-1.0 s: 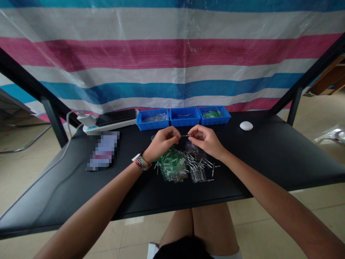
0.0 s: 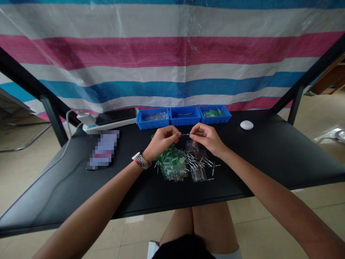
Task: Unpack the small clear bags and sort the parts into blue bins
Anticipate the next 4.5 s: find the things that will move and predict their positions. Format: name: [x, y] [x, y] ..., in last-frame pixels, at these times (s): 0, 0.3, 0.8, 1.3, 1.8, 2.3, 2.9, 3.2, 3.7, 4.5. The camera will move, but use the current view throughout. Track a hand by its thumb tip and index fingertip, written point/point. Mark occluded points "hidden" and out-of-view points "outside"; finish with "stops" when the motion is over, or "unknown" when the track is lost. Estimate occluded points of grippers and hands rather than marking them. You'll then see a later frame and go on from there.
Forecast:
thin metal pin: [185, 135] [186, 134] [193, 120] hidden hidden hidden hidden hidden hidden hidden
thin metal pin: [213, 169] [213, 169] [213, 169] [213, 169] [213, 169] [211, 167] [205, 162] [200, 138] [186, 131] [186, 133]
right hand: [188, 136]/[193, 135] [190, 134]/[193, 134] [196, 122]/[200, 123] [196, 118]/[193, 119] [220, 167]/[217, 167] [218, 163]/[217, 165] [212, 159]/[213, 159] [204, 136]/[205, 134] [189, 132]/[193, 130] [189, 133]/[192, 138]

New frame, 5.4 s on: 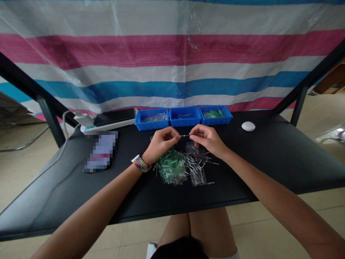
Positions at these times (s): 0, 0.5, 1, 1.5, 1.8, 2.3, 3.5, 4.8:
right hand: [187, 137]/[191, 136] [188, 137]/[191, 139] [187, 138]/[190, 139] [188, 136]/[191, 138] [190, 130]/[193, 132] [200, 120]/[198, 121] [195, 136]/[196, 137] [186, 134]/[190, 133]

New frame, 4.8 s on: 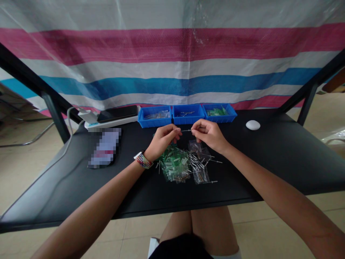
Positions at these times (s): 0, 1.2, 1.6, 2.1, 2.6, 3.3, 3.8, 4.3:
thin metal pin: [187, 130] [186, 131] [186, 131] [186, 132] [204, 106] hidden hidden hidden
small clear bag of parts: [195, 145] [195, 145] [195, 145] [195, 145] [195, 145] [194, 146] [195, 138] [190, 135]
left hand: [182, 129]/[181, 136] [180, 129]/[181, 135] [183, 133]/[181, 135] [184, 134]/[181, 133] [176, 129]/[178, 131] [178, 130]/[179, 134] [180, 130]/[180, 134] [189, 139]/[185, 140]
right hand: [189, 131]/[193, 131] [189, 133]/[193, 131] [189, 133]/[193, 130] [188, 133]/[194, 132] [208, 109]/[207, 110] [196, 148]/[197, 145] [196, 138]/[200, 137] [191, 131]/[194, 131]

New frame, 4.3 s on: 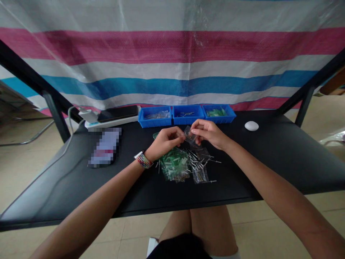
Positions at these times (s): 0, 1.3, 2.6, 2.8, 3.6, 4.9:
small clear bag of parts: [190, 135] [185, 132] [184, 129] [184, 130] [164, 115] hidden
small clear bag of parts: hidden hidden hidden hidden [195, 145] [195, 135]
left hand: [188, 139]/[184, 140] [184, 130]/[182, 135] [180, 126]/[181, 139] [181, 126]/[181, 140] [156, 114]/[160, 115] [174, 127]/[176, 129]
right hand: [190, 131]/[193, 131] [188, 130]/[190, 130] [189, 130]/[190, 130] [192, 131]/[189, 132] [195, 144]/[195, 142] [191, 136]/[196, 132]

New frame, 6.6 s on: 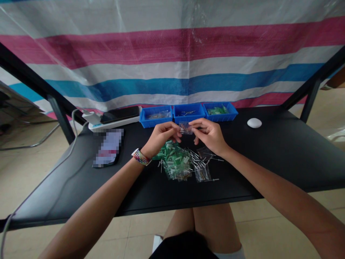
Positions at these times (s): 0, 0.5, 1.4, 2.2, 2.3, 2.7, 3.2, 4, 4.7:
small clear bag of parts: [185, 129] [186, 130] [186, 131] [177, 122] [168, 114] [163, 114] hidden hidden hidden
small clear bag of dark parts: [204, 153] [204, 153] [204, 153] [204, 153] [204, 153] [204, 152] [198, 138] [187, 136] [186, 142]
left hand: [181, 129]/[180, 133] [185, 130]/[181, 135] [184, 129]/[183, 137] [173, 122]/[171, 120] [165, 116]/[162, 116] [153, 115]/[152, 113] [168, 122]/[168, 121] [185, 134]/[181, 140] [185, 135]/[181, 141]
right hand: [191, 129]/[190, 125] [188, 132]/[190, 131] [189, 132]/[188, 124] [190, 130]/[189, 124] [192, 138]/[192, 134] [204, 153]/[204, 148] [200, 137]/[203, 135] [188, 132]/[190, 132] [185, 138]/[189, 139]

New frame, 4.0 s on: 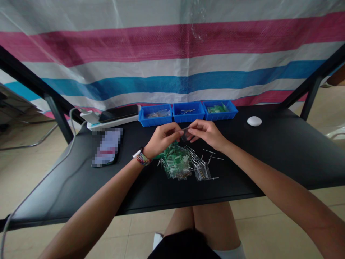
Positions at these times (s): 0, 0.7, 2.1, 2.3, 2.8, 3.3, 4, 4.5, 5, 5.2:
small clear bag of dark parts: [187, 135] [185, 141] [187, 145] [188, 144] [186, 142] [189, 142] [187, 143] [185, 145] stops
left hand: [185, 132]/[181, 138] [185, 134]/[181, 139] [185, 138]/[181, 143] [185, 138]/[181, 142] [185, 135]/[180, 139] [185, 135]/[181, 140] [184, 139]/[179, 141] [185, 138]/[177, 143] [187, 140]/[178, 144] [185, 137]/[176, 144]
right hand: [188, 131]/[190, 131] [185, 136]/[189, 138] [186, 137]/[191, 140] [186, 137]/[191, 139] [186, 132]/[190, 136] [188, 135]/[193, 137] [186, 137]/[186, 136] [184, 143]/[186, 141] stops

